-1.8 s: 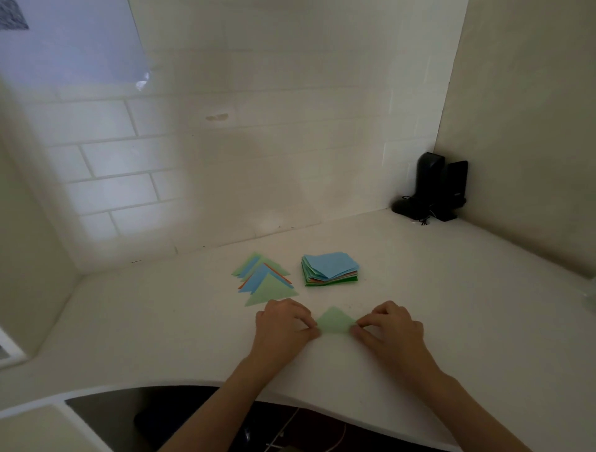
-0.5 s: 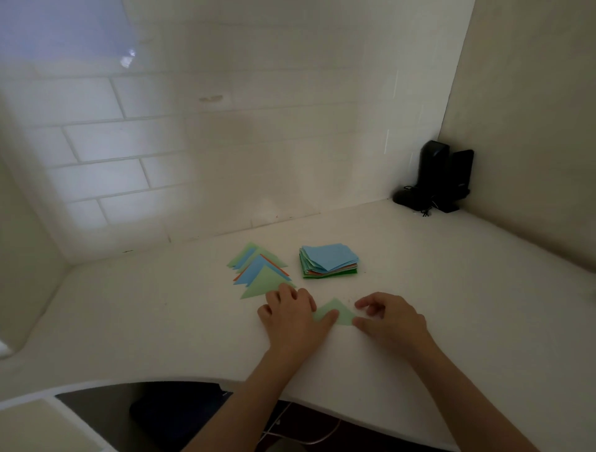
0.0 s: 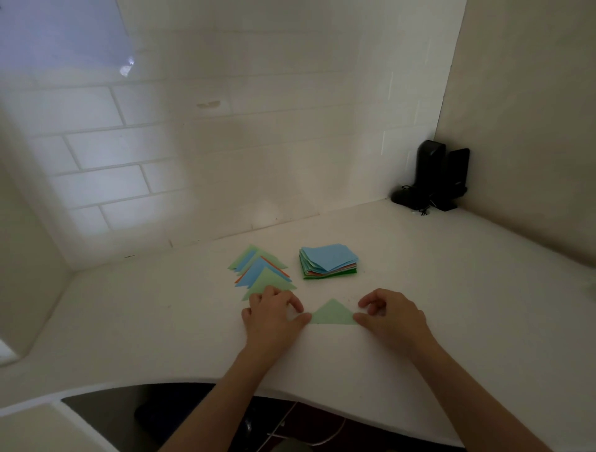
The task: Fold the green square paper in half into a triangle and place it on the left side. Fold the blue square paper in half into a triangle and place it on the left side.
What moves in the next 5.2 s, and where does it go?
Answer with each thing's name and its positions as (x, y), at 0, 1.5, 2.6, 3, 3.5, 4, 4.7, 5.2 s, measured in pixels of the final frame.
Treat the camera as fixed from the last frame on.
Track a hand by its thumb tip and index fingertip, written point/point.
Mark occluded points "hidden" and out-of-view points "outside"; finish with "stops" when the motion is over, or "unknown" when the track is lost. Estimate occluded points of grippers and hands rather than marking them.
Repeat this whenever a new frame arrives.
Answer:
light green paper: (332, 314) (275, 287) (271, 292) stops
light blue paper: (330, 256) (323, 254) (367, 311) (368, 308) (363, 307) (361, 312) (369, 317) (368, 314)
left hand: (311, 309)/(302, 306) (269, 291)/(262, 282) (360, 335)/(353, 323) (359, 329)/(351, 330) (360, 326)/(353, 323) (340, 331)/(350, 314) (365, 327)/(359, 327) (366, 322)/(344, 323)
right hand: (353, 312)/(360, 305) (318, 271)/(320, 260) (370, 329)/(369, 334) (366, 327)/(371, 331) (361, 324)/(368, 317) (360, 327)/(364, 322) (378, 333)/(382, 332) (372, 331)/(384, 340)

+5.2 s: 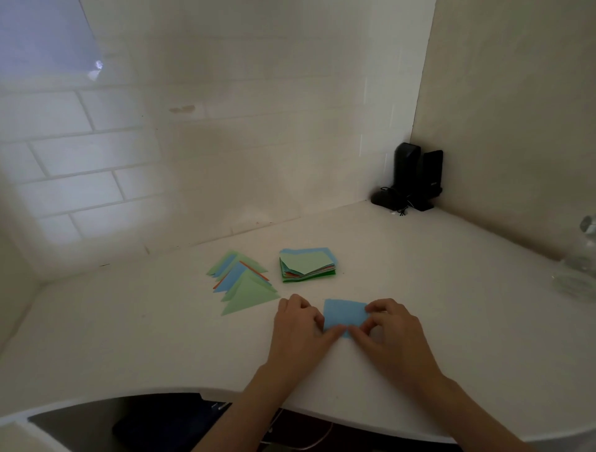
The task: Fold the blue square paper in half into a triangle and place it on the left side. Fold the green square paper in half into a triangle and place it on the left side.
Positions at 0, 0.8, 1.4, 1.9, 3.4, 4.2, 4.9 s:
light blue paper: (346, 315) (348, 320) (347, 314) (331, 314) (333, 316) (255, 303) (257, 296)
left hand: (344, 323)/(323, 325) (324, 323)/(332, 324) (338, 332)/(339, 331) (317, 319)/(310, 319) (332, 311)/(317, 299) (245, 302)/(242, 297) (244, 293)/(240, 290)
right hand: (350, 332)/(362, 340) (380, 329)/(361, 312) (369, 325)/(355, 302) (344, 313)/(345, 316) (350, 313)/(353, 313) (294, 273)/(298, 260) (317, 267)/(318, 264)

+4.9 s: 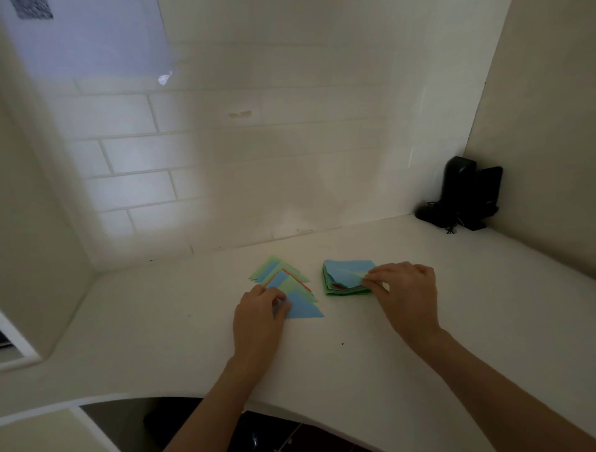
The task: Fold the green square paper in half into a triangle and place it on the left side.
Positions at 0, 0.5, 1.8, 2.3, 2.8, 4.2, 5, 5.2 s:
light green paper: (355, 274) (402, 340) (394, 339) (397, 344) (407, 344) (408, 361) (390, 342) (389, 344)
left hand: (288, 302)/(284, 299) (401, 368)/(391, 346) (377, 346)/(383, 342) (384, 360)/(393, 342) (395, 351)/(391, 338) (426, 387)/(396, 359) (388, 347)/(369, 350) (386, 342)/(365, 349)
right hand: (365, 283)/(367, 280) (404, 358)/(401, 361) (399, 348)/(400, 344) (404, 345)/(411, 355) (415, 359)/(423, 366) (428, 373)/(412, 346) (397, 343)/(408, 350) (394, 342)/(411, 351)

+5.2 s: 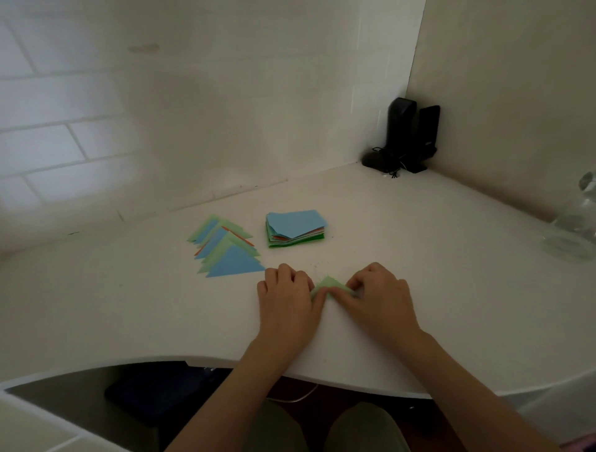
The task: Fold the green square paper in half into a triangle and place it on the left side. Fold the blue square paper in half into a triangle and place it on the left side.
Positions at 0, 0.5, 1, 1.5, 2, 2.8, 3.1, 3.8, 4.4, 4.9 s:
light green paper: (330, 286) (328, 292) (330, 287) (262, 272) (245, 270) (235, 268) stops
light blue paper: (296, 223) (296, 223) (296, 223) (296, 223) (289, 219) (316, 239) (341, 275) (339, 272) (337, 277) (338, 287)
left hand: (324, 284)/(306, 294) (310, 285)/(307, 285) (334, 284)/(316, 269) (260, 269)/(254, 267) (238, 266)/(232, 260) (271, 265)/(268, 260) (332, 297)/(329, 289) (331, 285)/(327, 281) (317, 289)/(326, 279) (318, 300)/(329, 294)
right hand: (331, 283)/(348, 289) (345, 291)/(356, 279) (343, 291)/(352, 282) (331, 265)/(332, 261) (283, 237)/(285, 227) (322, 254)/(324, 250) (340, 292)/(343, 292) (332, 287)/(349, 285) (334, 289)/(339, 282) (348, 299)/(350, 293)

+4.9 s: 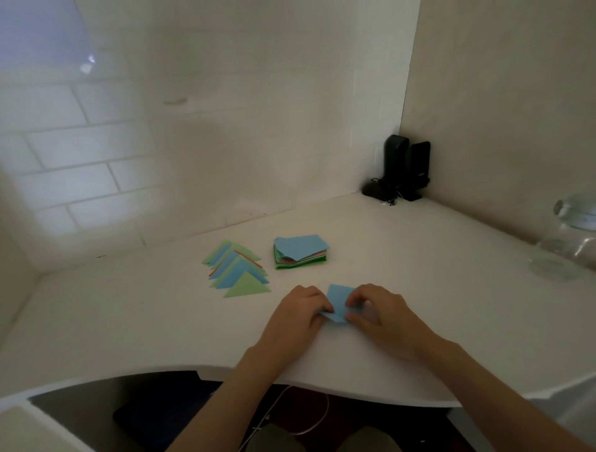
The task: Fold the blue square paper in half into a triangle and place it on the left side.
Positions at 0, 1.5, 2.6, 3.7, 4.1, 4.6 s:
light blue paper: (339, 303) (352, 310) (326, 302) (329, 305) (272, 295) (252, 284)
left hand: (321, 315)/(330, 309) (344, 307)/(336, 313) (322, 298)/(309, 303) (328, 300)/(313, 287) (260, 288)/(260, 289) (240, 281)/(237, 279)
right hand: (348, 314)/(350, 308) (369, 308)/(354, 295) (331, 301)/(345, 307) (343, 310)/(347, 303) (335, 287)/(334, 277) (290, 263)/(294, 259)

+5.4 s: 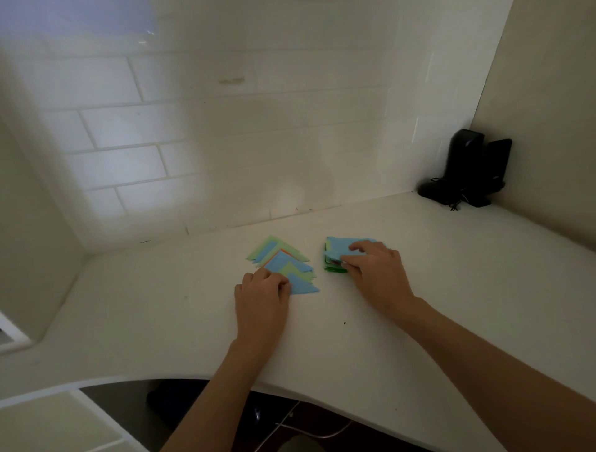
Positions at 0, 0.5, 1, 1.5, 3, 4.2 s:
light blue paper: (298, 285) (295, 301) stops
light blue paper: (348, 248) (423, 313) (419, 326) (425, 328) (428, 335) (419, 345)
left hand: (286, 283)/(285, 286) (346, 310)/(350, 298) (405, 347)/(398, 334) (396, 331)/(397, 328) (423, 344)/(405, 325) (401, 344)/(402, 342)
right hand: (346, 266)/(342, 260) (423, 321)/(413, 317) (407, 340)/(408, 341) (413, 343)/(415, 320) (424, 351)/(442, 362) (423, 348)/(420, 341)

